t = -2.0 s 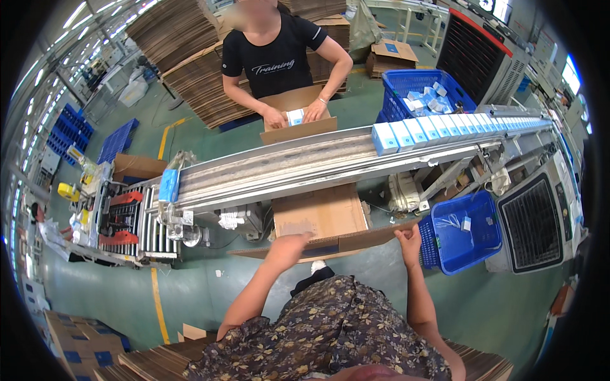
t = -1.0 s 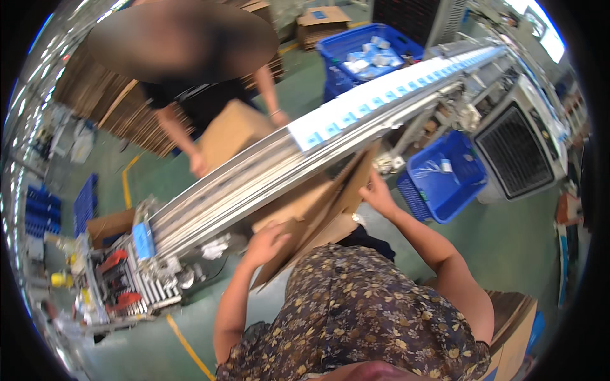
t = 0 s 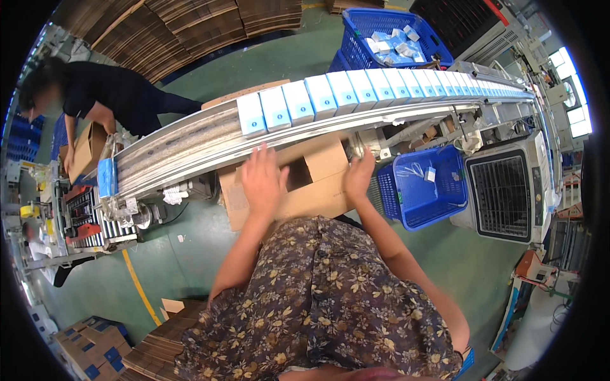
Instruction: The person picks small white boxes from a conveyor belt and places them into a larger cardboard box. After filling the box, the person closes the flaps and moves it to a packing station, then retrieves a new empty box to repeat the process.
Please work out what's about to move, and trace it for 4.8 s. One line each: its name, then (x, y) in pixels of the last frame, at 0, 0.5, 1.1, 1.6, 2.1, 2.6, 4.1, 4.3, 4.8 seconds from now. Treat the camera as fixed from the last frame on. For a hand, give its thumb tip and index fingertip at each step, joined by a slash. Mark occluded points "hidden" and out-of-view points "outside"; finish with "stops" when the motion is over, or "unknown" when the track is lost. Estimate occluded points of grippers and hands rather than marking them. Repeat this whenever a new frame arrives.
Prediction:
brown cardboard box: (303, 181) (239, 210) (277, 190) (285, 187) (282, 193) stops
row of five white-and-blue boxes: (298, 102) (298, 102) (298, 102) (298, 102) (227, 133) (285, 190) (289, 196) stops
left hand: (284, 172)/(276, 155) (178, 229)/(185, 226) (235, 200)/(227, 186) (208, 176)/(196, 173) (185, 139)/(171, 145) (240, 204)/(207, 183) (297, 209)/(300, 209) (283, 177)/(287, 173) (207, 202)/(208, 196)
right hand: (356, 160)/(365, 148) (297, 194)/(301, 193) (308, 199)/(307, 179) (321, 162)/(324, 153) (234, 119)/(260, 93) (315, 191)/(331, 164) (314, 197)/(311, 189) (287, 164)/(283, 156) (311, 212)/(310, 209)

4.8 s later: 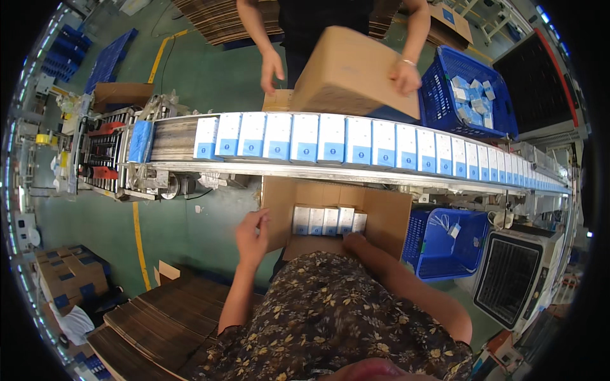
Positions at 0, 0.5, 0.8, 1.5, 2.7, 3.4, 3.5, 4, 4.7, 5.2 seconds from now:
row of five white-and-blue boxes: (384, 145) (384, 145) (384, 145) (354, 141) (349, 202) (352, 198) stops
left hand: (267, 216)/(270, 210) (300, 174)/(299, 157) (303, 154)/(282, 137) (307, 138)/(277, 125) (318, 209)/(314, 201) (319, 205)/(313, 197) (317, 207)/(315, 201) (315, 213)/(314, 210) (319, 188)/(311, 181) (319, 217)/(313, 214)
right hand: (350, 241)/(349, 236) (335, 223)/(333, 217) (351, 209)/(346, 203) (372, 138)/(400, 127) (353, 207)/(370, 201) (345, 249)/(346, 243) (359, 250)/(358, 242) (383, 262)/(377, 254) (364, 264)/(370, 251) (407, 214)/(409, 205)

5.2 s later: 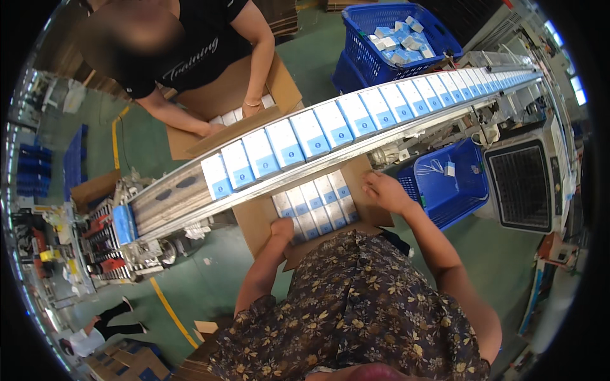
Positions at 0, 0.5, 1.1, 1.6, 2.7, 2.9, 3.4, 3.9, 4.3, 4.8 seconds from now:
row of five white-and-blue boxes: (376, 108) (376, 108) (334, 122) (271, 147) (307, 230) stops
row of five white-and-blue boxes: hidden hidden (437, 91) (437, 91) (437, 91) (425, 95) (322, 128) (268, 213) (293, 209) (294, 203)
left hand: (297, 225)/(291, 225) (302, 220)/(300, 217) (286, 160)/(280, 153) (240, 169)/(207, 168) (286, 251)/(281, 251) (312, 225)/(309, 215) (295, 146)/(270, 150) (247, 250)/(190, 242) (297, 248)/(282, 225) (292, 238)/(280, 215)
right hand: (365, 191)/(364, 181) (372, 204)/(370, 191) (366, 118)/(379, 100) (317, 137)/(334, 106) (432, 136)/(434, 127) (449, 95)/(456, 92) (355, 114)/(369, 100) (353, 206)/(394, 172) (322, 226)/(320, 202) (334, 222)/(328, 211)

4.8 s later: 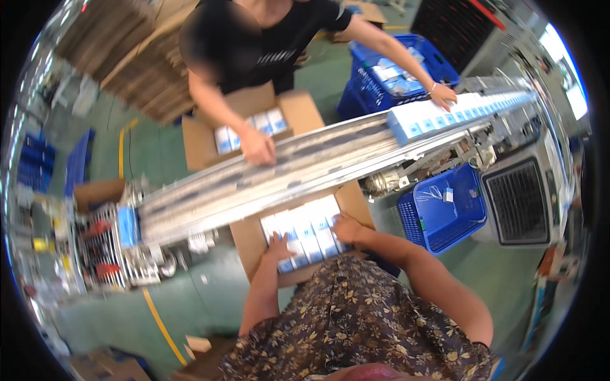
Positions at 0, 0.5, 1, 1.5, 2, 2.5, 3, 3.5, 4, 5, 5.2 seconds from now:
row of five white-and-blue boxes: hidden (490, 127) (490, 127) (490, 127) (446, 110) (383, 128) (290, 196) (312, 248) stops
row of five white-and-blue boxes: hidden hidden hidden hidden (470, 107) (470, 107) (470, 107) (470, 107) (470, 107) (327, 138) (321, 158)
left hand: (297, 254)/(286, 232) (306, 235)/(299, 224) (295, 255)/(290, 246) (302, 262)/(301, 258) (333, 227)/(329, 221) (323, 159)/(316, 155) (251, 200)/(214, 190) (285, 268)/(280, 268) (327, 231)/(323, 226) (296, 159)/(258, 158) (280, 204)/(222, 185)
right hand: (340, 239)/(334, 228) (350, 236)/(358, 215) (348, 238)/(366, 216) (385, 203)/(388, 202) (454, 116)/(460, 117) (406, 122)/(416, 119) (355, 167)/(373, 138) (374, 229)/(377, 219) (451, 134)/(457, 127) (369, 132)/(387, 108) (395, 170)/(423, 141)

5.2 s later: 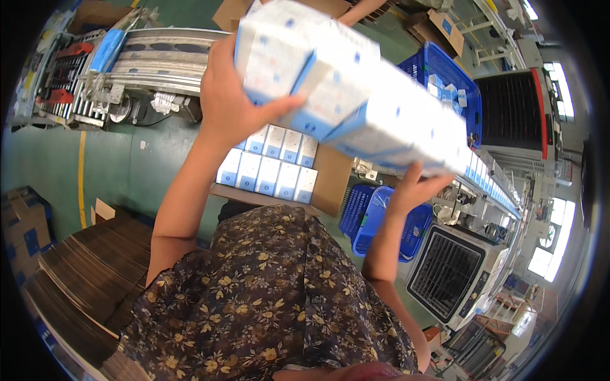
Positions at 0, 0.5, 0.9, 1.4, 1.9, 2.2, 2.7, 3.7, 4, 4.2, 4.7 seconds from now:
brown cardboard box: (274, 167) (274, 167) (266, 155) (270, 154) (257, 152) (211, 147) (133, 171) (54, 68) hidden hidden hidden
row of five white-and-blue boxes: (348, 95) (283, 139) (285, 140) (285, 140) hidden hidden hidden hidden hidden hidden hidden
left hand: (297, 101)/(251, 43) (244, 127)/(233, 130) (212, 135)/(211, 134) (268, 164)/(268, 147) (232, 154)/(215, 138) (190, 131)/(169, 126) (127, 163)/(128, 169) unknown
right hand: (413, 156)/(445, 154) (315, 149)/(327, 152) (324, 171)/(325, 164) (291, 203)/(302, 175) (288, 173)/(308, 157) (284, 153)/(284, 154) (222, 146)/(217, 148) (103, 62)/(111, 64) (91, 49)/(101, 46) (85, 50)/(97, 44) (112, 153)/(118, 152)

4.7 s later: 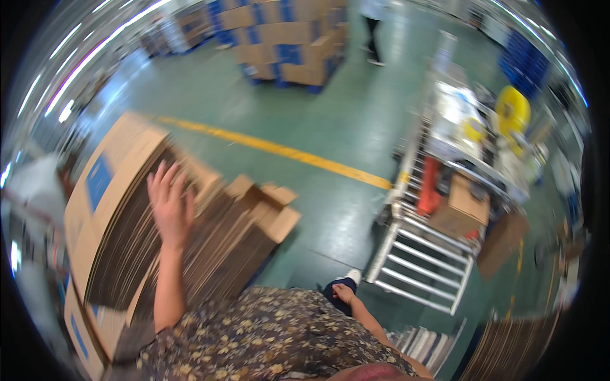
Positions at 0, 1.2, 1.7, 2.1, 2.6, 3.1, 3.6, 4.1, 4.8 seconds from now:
brown cardboard box: (110, 190) (92, 319) outside outside outside outside outside outside outside
left hand: (185, 191)/(183, 173) (121, 318)/(123, 314) outside outside outside outside outside outside outside
right hand: (332, 286)/(332, 287) (268, 378)/(276, 376) outside outside outside outside outside outside outside

